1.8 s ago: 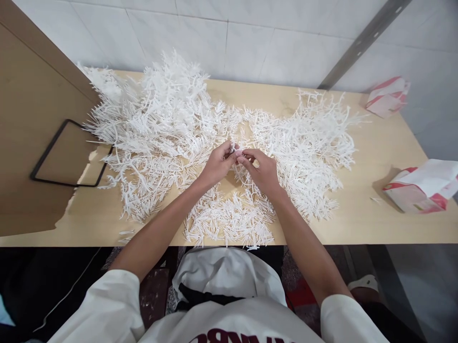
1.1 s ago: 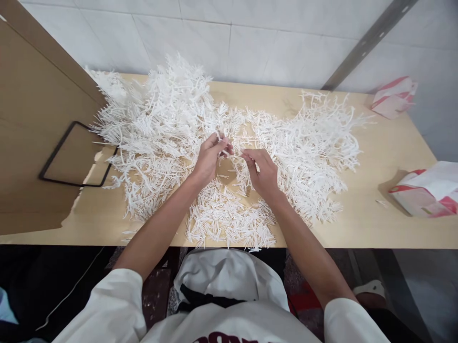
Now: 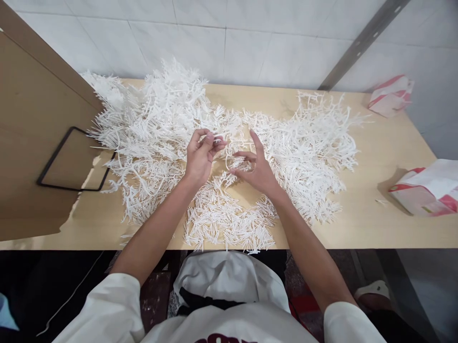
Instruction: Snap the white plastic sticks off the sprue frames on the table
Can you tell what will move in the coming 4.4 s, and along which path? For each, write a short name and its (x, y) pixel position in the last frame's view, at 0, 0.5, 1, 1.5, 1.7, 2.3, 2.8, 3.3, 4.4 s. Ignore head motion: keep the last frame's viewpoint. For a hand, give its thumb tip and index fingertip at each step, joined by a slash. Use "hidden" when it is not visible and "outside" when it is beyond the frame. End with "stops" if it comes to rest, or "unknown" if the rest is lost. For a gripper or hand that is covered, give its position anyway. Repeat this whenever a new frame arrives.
white plastic branched sprue frame: (220, 148) (244, 153) (224, 147) (229, 148) (222, 146) (228, 153) (234, 154) stops
left hand: (214, 131)/(213, 135) (246, 159)/(241, 155) (221, 142)/(218, 133) (232, 143)/(223, 147) (223, 136)/(220, 143) (219, 134)/(222, 157) (248, 157)/(239, 160) (249, 166)/(238, 158) (244, 167)/(234, 154)
right hand: (233, 169)/(246, 133) (243, 159)/(240, 151) (241, 161)/(239, 154) (238, 160)/(241, 163) (249, 153)/(246, 156) (241, 165)/(241, 158) (248, 154)/(247, 153) (261, 145)/(262, 142) (247, 154)/(246, 165)

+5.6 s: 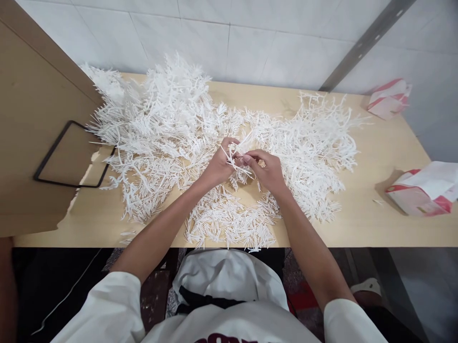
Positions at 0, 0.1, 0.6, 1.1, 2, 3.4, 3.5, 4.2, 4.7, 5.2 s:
white plastic branched sprue frame: (239, 155) (240, 156) (238, 147) (231, 149) (227, 146) (232, 149) (234, 149) (234, 152) stops
left hand: (250, 163)/(240, 145) (251, 163)/(241, 146) (242, 153)/(240, 140) (238, 148)/(229, 141) (228, 151)/(224, 134) (242, 155)/(232, 154) (241, 157)/(235, 157) (239, 160)/(236, 159) (246, 159)/(240, 162) (241, 162)/(232, 161)
right hand: (245, 158)/(243, 159) (246, 156)/(244, 160) (252, 152)/(249, 145) (248, 155)/(248, 154) (252, 154)/(256, 153) (240, 161)/(245, 163) (239, 163)/(242, 165) (239, 162)/(242, 165) (242, 161)/(242, 167) (241, 163)/(242, 169)

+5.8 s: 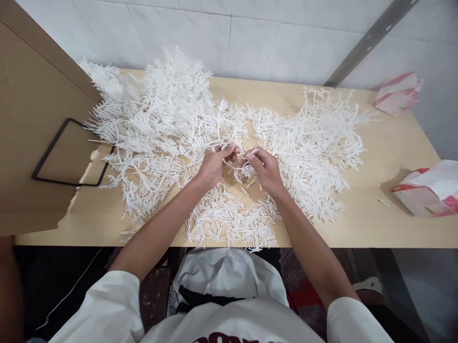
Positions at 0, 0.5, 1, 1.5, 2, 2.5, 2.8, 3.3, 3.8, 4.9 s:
white plastic branched sprue frame: (232, 149) (238, 151) (237, 157) (239, 158) (241, 156) (239, 152) (232, 147) (239, 149) stops
left hand: (236, 146)/(234, 149) (250, 156)/(244, 155) (242, 161)/(240, 164) (243, 155)/(242, 161) (247, 162)/(237, 166) (244, 161)/(241, 162) (238, 146)/(234, 147) (249, 155)/(244, 155) (250, 158)/(241, 147) (248, 158)/(236, 149)
right hand: (247, 155)/(244, 161) (248, 151)/(249, 147) (244, 156)/(244, 158) (247, 150)/(241, 157) (245, 152)/(245, 155) (255, 147)/(252, 151) (260, 144)/(263, 138) (243, 157)/(246, 147) (244, 156)/(245, 155) (248, 155)/(250, 160)

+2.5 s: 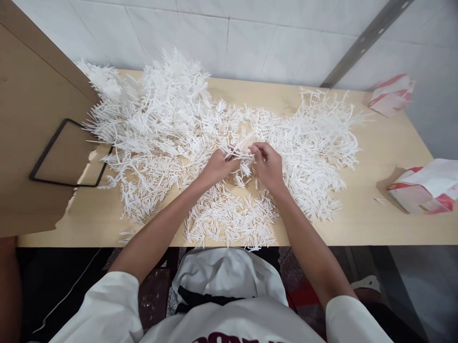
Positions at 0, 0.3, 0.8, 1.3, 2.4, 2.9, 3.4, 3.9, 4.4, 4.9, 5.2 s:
white plastic branched sprue frame: (238, 152) (230, 148) (237, 149) (239, 153) (237, 151) (237, 154) (233, 153) (232, 152) (225, 149) (233, 154) (235, 156)
left hand: (242, 161)/(240, 162) (237, 146)/(233, 147) (247, 155)/(243, 155) (248, 158)/(239, 147) (246, 158)/(235, 149) (250, 159)/(232, 156) (239, 154)/(229, 152) (247, 156)/(230, 150) (240, 148)/(228, 142) (244, 155)/(232, 149) (244, 166)/(233, 156)
right hand: (253, 147)/(250, 150) (258, 144)/(261, 138) (242, 157)/(244, 147) (242, 156)/(243, 155) (246, 155)/(248, 160) (242, 157)/(250, 166) (252, 153)/(249, 153) (244, 157)/(246, 166) (251, 149)/(245, 146) (242, 158)/(244, 158) (240, 167)/(244, 164)

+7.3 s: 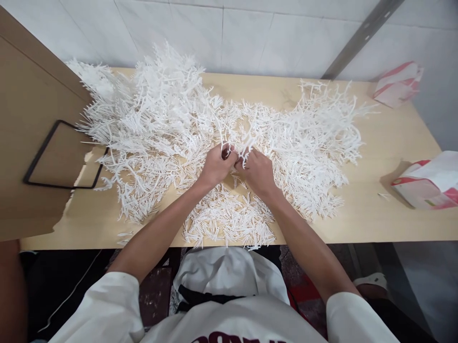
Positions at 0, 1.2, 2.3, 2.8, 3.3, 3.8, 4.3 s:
white plastic branched sprue frame: (235, 147) (226, 146) (224, 144) (223, 143) (231, 146) stops
left hand: (235, 153)/(233, 158) (234, 147)/(232, 150) (234, 140)/(230, 142) (235, 143)/(229, 141) (244, 151)/(240, 152) (238, 154)/(235, 158) (237, 149)/(236, 155)
right hand: (237, 157)/(242, 163) (234, 156)/(233, 158) (231, 158)/(234, 155) (232, 157)/(236, 153) (241, 150)/(240, 149) (246, 151)/(246, 154) (238, 152)/(236, 148)

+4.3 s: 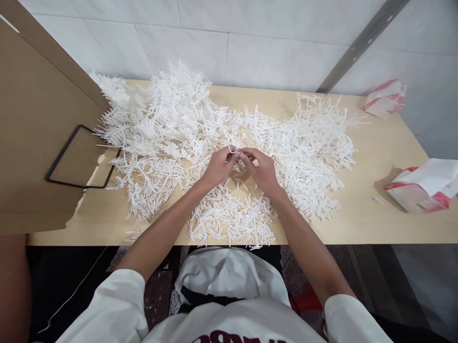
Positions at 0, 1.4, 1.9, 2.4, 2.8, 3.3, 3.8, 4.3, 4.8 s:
white plastic branched sprue frame: (236, 152) (229, 149) (235, 149) (232, 145) (233, 147) (231, 146) stops
left hand: (240, 153)/(239, 159) (228, 149)/(228, 150) (239, 156)/(237, 159) (237, 149)/(234, 152) (238, 153)/(234, 157) (235, 147)/(232, 149) (229, 143)/(228, 145) (237, 146)/(238, 146) (238, 145)/(230, 153)
right hand: (241, 156)/(239, 152) (243, 157)/(239, 160) (238, 160)/(238, 163) (241, 156)/(237, 148) (235, 162)/(236, 169) (246, 152)/(237, 157) (240, 157)/(233, 159) (241, 154)/(239, 155) (246, 153)/(251, 146)

